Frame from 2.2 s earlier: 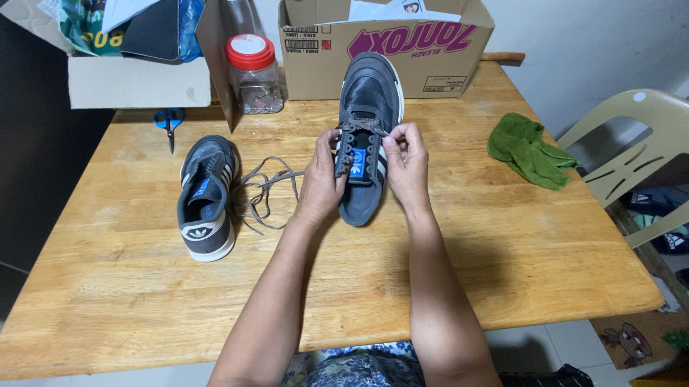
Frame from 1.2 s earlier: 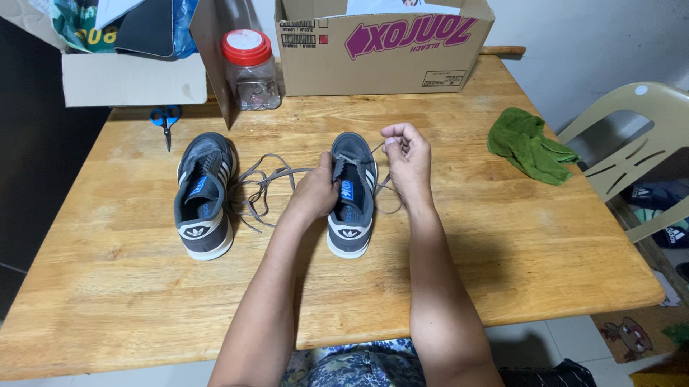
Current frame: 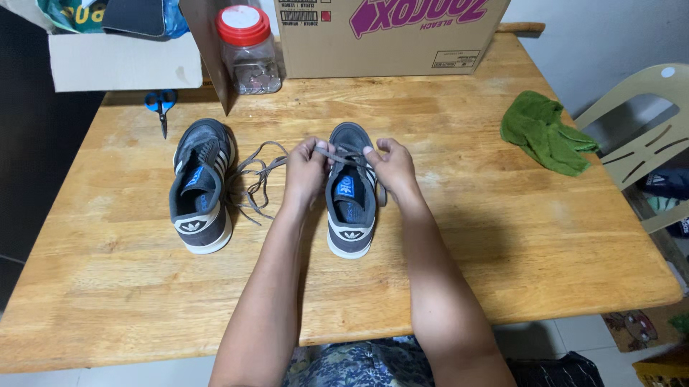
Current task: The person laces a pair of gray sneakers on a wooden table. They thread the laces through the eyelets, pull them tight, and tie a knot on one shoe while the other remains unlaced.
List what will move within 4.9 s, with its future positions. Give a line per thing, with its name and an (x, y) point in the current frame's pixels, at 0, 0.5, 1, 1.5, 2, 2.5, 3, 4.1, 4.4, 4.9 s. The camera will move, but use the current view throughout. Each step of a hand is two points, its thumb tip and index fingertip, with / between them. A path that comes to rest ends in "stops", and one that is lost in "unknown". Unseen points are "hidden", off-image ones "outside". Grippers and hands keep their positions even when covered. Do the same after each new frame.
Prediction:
gray sneaker with white stripes: (351, 190) (356, 173) (371, 162) (355, 192) (360, 207) stops
gray shoelace: (338, 157) (340, 153) (352, 158) (338, 155) (340, 158) (322, 149) (310, 134) (348, 136) (343, 146) (348, 154)
left hand: (326, 140)/(334, 151) (315, 137)/(319, 147) (324, 144)/(331, 154) (316, 136)/(324, 144) (336, 139)/(342, 146) (275, 121)/(284, 121) (249, 109)/(265, 107) (294, 128)/(303, 126) (289, 130)/(296, 130) (358, 151)/(360, 149)
right hand: (369, 150)/(379, 141) (374, 137)/(389, 108) (392, 131)/(418, 93) (365, 156)/(375, 129) (347, 158)/(344, 161) (367, 153)/(366, 166) (369, 155)/(367, 164) (395, 134)/(389, 140) (393, 144)/(393, 146) (350, 145)/(348, 138)

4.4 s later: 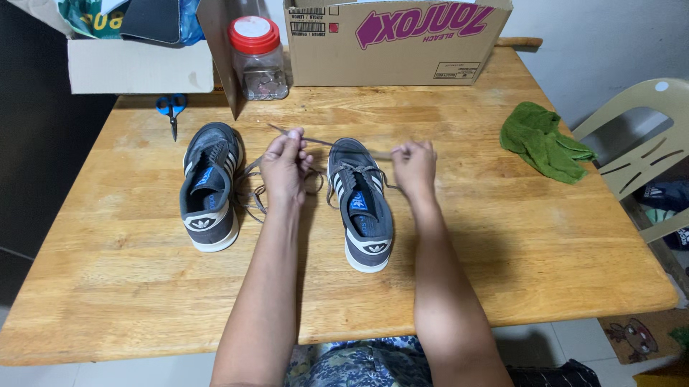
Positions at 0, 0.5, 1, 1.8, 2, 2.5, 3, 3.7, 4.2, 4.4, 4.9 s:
gray shoelace: (347, 148) (353, 155) (351, 166) (351, 165) (351, 165) (347, 167) (344, 165) (303, 167) (345, 170) (345, 170) (330, 171)
left hand: (296, 131)/(302, 132) (362, 152)/(363, 151) (364, 196)/(336, 164) (331, 185)/(340, 173) (330, 186)/(341, 173) (338, 184)/(345, 172) (338, 161)/(338, 168) (193, 144)/(192, 148) (336, 171)/(333, 167) (339, 170)/(336, 167) (290, 159)/(294, 164)
right hand: (395, 148)/(395, 150) (354, 146)/(352, 139) (359, 166)/(359, 167) (354, 173)/(357, 175) (353, 172)/(356, 175) (348, 169)/(351, 172) (352, 169)/(357, 175) (354, 166)/(359, 178) (355, 163)/(359, 176) (354, 164)/(359, 177) (359, 160)/(365, 175)

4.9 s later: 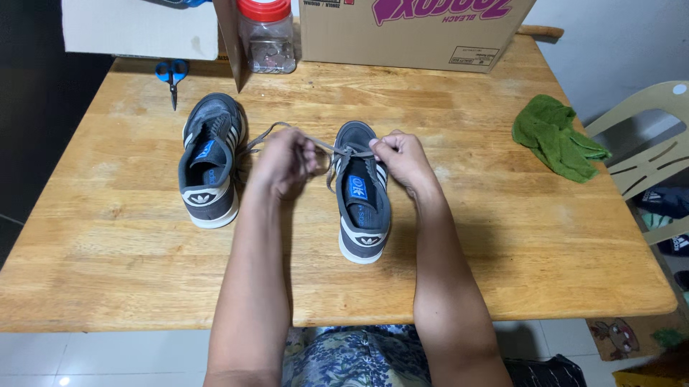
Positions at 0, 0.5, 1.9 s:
left hand: (299, 136)/(303, 141) (308, 141)/(301, 123) (317, 164)/(312, 172)
right hand: (371, 142)/(376, 158) (371, 138)/(378, 157) (353, 157)/(360, 148)

